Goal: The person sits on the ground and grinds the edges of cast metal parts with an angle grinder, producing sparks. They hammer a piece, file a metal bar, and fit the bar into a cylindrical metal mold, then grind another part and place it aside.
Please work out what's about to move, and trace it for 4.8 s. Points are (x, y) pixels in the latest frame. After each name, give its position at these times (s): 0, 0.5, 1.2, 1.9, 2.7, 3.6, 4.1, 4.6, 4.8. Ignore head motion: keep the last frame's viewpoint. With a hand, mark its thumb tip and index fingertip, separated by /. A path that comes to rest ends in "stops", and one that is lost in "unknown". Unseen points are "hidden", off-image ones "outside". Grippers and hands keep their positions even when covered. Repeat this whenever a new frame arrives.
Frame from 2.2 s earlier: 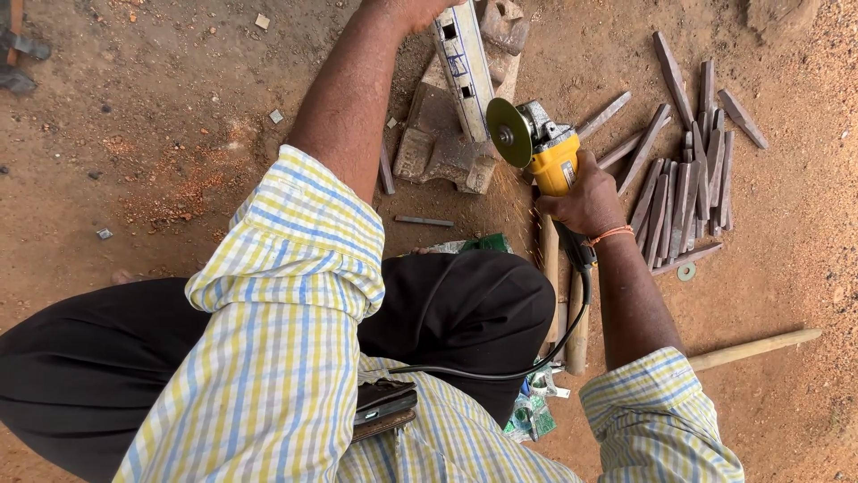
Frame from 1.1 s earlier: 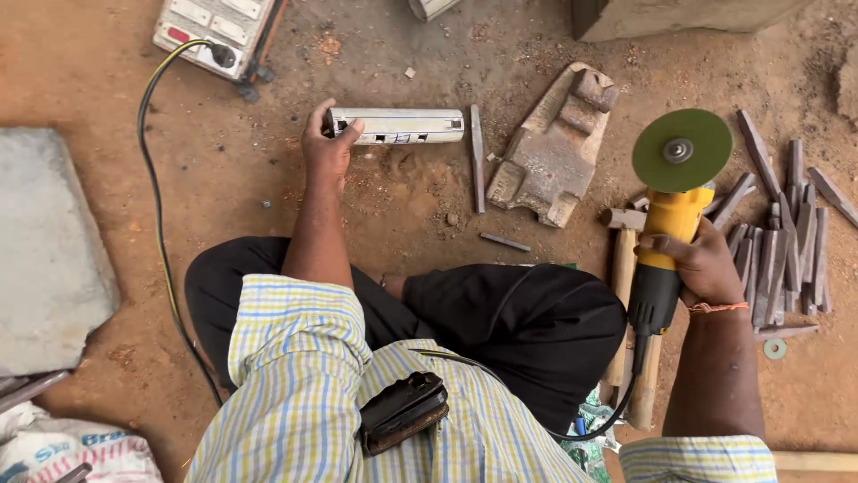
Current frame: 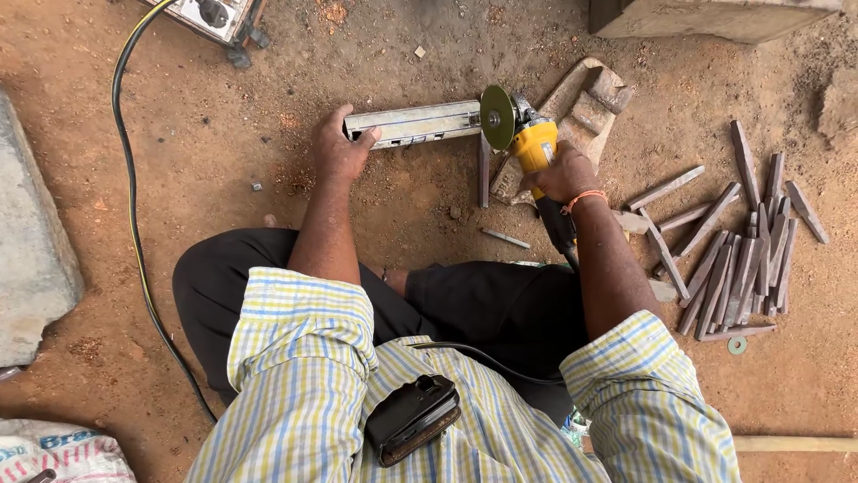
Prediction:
yellow angle grinder: (535, 150) (529, 153) (609, 140) (363, 109) outside outside outside outside outside
slotted metal pipe: (413, 125) (411, 125) (413, 108) (413, 108) (413, 108) (434, 113) (358, 135) (368, 139) (372, 143)
left hand: (379, 134)/(347, 107) (377, 133)/(347, 107) (544, 247)/(548, 165) (427, 223)/(367, 114) outside (6, 339)/outside (3, 347)/outside (9, 341)/outside (6, 336)/outside
right hand: (522, 188)/(554, 162) (518, 190)/(552, 159) (604, 133)/(581, 120) (372, 127)/(364, 83) (529, 135)/(551, 113) (449, 133)/(432, 94) (380, 164)/(361, 119) (390, 160)/(362, 116) (397, 166)/(382, 111)

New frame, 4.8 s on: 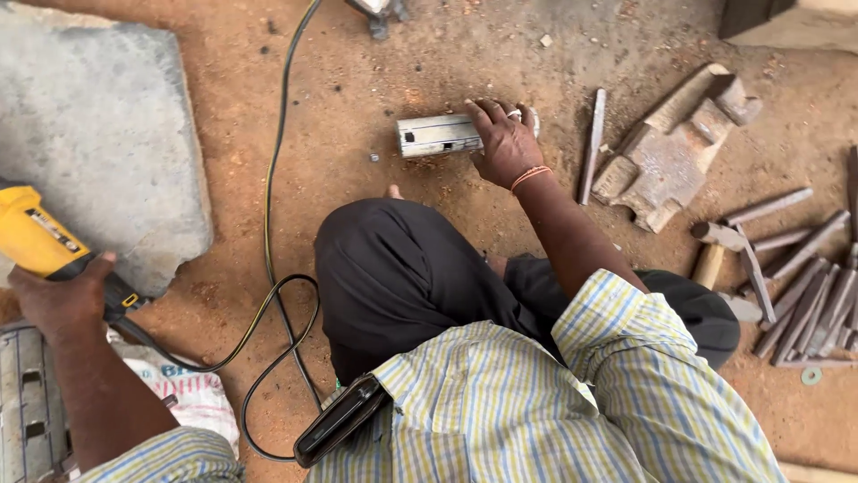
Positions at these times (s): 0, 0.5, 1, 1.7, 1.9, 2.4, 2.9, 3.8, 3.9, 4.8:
yellow angle grinder: (37, 235) (21, 187) outside stops
slotted metal pipe: (466, 131) (478, 115) (478, 115) (467, 90) (443, 87) stops
steel chisel bar: (591, 146) (591, 146) (591, 146) (591, 146) (591, 146) (572, 115) (555, 42) (594, 71) (596, 61) hidden
wooden-handled hammer: (709, 262) (709, 262) (709, 262) (709, 262) (709, 262) (820, 321) (746, 206) (809, 298) (806, 302) (612, 155)
left hand: (112, 261)/(39, 260) (104, 227)/outside (414, 110)/(422, 47) (471, 92)/(479, 72) (560, 135)/(568, 126) (562, 149)/(570, 142) outside (613, 97)/(580, 89) (612, 97)/(577, 90) (573, 84)/(567, 73)
right hand: (477, 156)/(473, 101) outside (765, 301)/(774, 288) (660, 316)/(667, 310) (659, 310)/(659, 298) (750, 327)/(777, 317) (640, 276)/(673, 245) (848, 300)/(855, 266) (854, 301)/(838, 286) (591, 201)/(612, 167)

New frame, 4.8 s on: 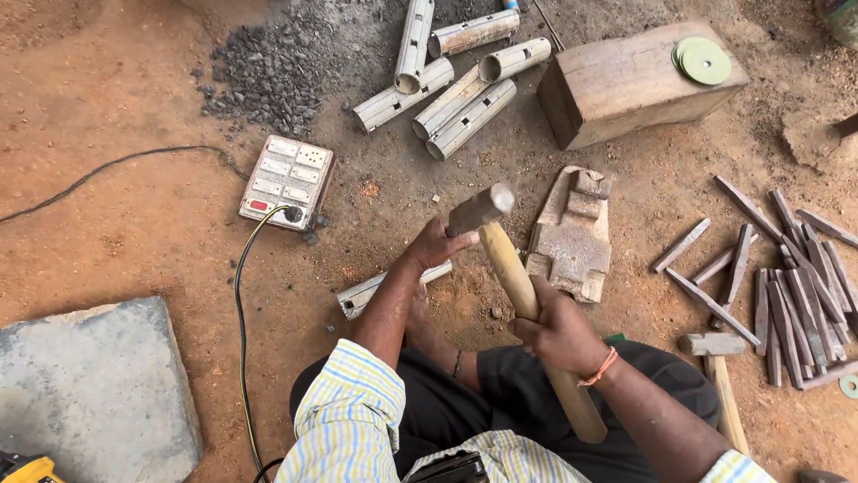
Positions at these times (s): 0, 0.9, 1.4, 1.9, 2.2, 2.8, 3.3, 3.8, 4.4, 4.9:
slotted metal pipe: (382, 287) (382, 287) (382, 287) (382, 287) (395, 261) (377, 286) stops
steel chisel bar: hidden (472, 246) (465, 238) (397, 227) (339, 254) (312, 301) (340, 212) (438, 222) (445, 224) (456, 229)
wooden-handled hammer: (516, 282) (520, 291) (516, 290) (558, 285) (555, 288) (677, 225) (627, 244) (614, 340) (668, 361) (690, 364)
left hand: (476, 241)/(469, 234) (492, 258)/(475, 259) (485, 249)/(466, 253) (424, 233)/(417, 228) (374, 285)/(369, 258) (340, 324)/(338, 304) (376, 213)/(366, 220) (464, 224)/(440, 235) (471, 227)/(447, 238) (476, 233)/(459, 240)
right hand: (511, 326)/(514, 294) (525, 335)/(534, 305) (513, 336)/(522, 305) (529, 346)/(535, 320) (528, 346)/(535, 324) (599, 257)/(624, 242) (573, 253)/(592, 246) (576, 386)/(571, 352) (675, 400)/(633, 351) (800, 382)/(762, 375)

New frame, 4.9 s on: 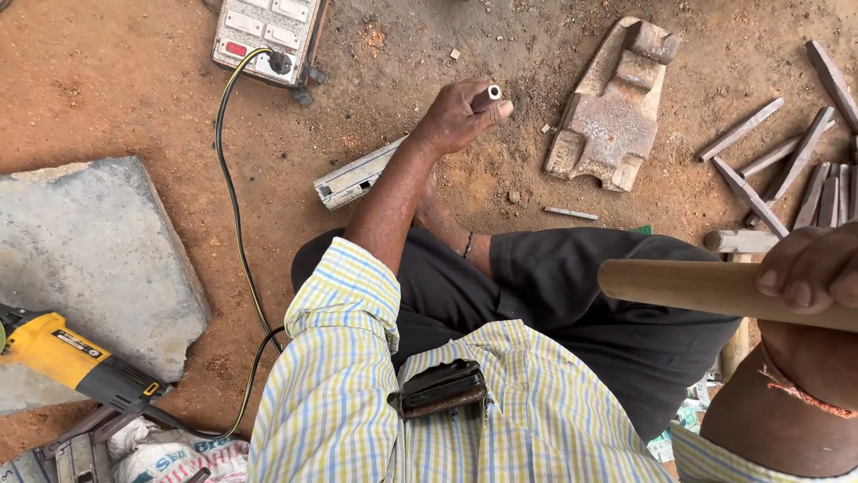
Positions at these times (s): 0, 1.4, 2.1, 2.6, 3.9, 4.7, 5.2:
slotted metal pipe: (370, 170) (370, 170) (370, 170) (370, 170) (411, 170) (403, 117) (426, 103)
steel chisel bar: (484, 99) (453, 82) (465, 93) (409, 78) (536, 193) (555, 173) (558, 161)
wooden-handled hammer: (751, 291) (699, 179) (750, 240) (739, 232) (724, 343) hidden hidden
left hand: (508, 107)/(485, 114) (492, 86)/(460, 97) (498, 99)/(470, 111) (453, 67)/(428, 91) (416, 178)/(400, 118) (426, 141)/(418, 78) (442, 141)/(432, 71)
right hand: outside/(835, 311) (654, 239)/(623, 207) (724, 269)/(703, 229) (708, 260)/(700, 252) (532, 208)/(530, 158) (545, 179)/(545, 163) (548, 171)/(550, 158)

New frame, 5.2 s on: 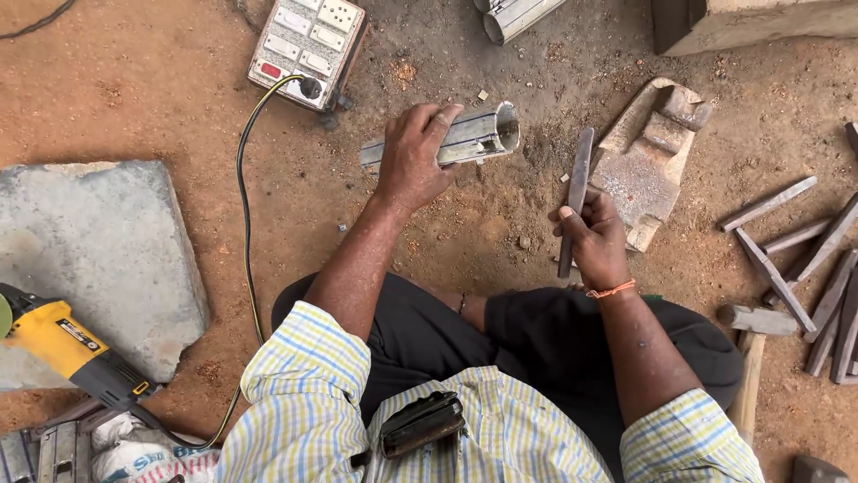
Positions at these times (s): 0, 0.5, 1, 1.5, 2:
slotted metal pipe: (442, 140) (474, 158) (478, 171) stops
steel chisel bar: (575, 201) (573, 199) (529, 185) (503, 183) (592, 189)
left hand: (461, 170)/(455, 104) (476, 179)/(475, 126) (480, 198)/(490, 147) stops
right hand: (564, 210)/(568, 197) (561, 218)/(572, 207) (517, 193)/(538, 166) (482, 191)/(498, 167) (543, 195)/(570, 165)

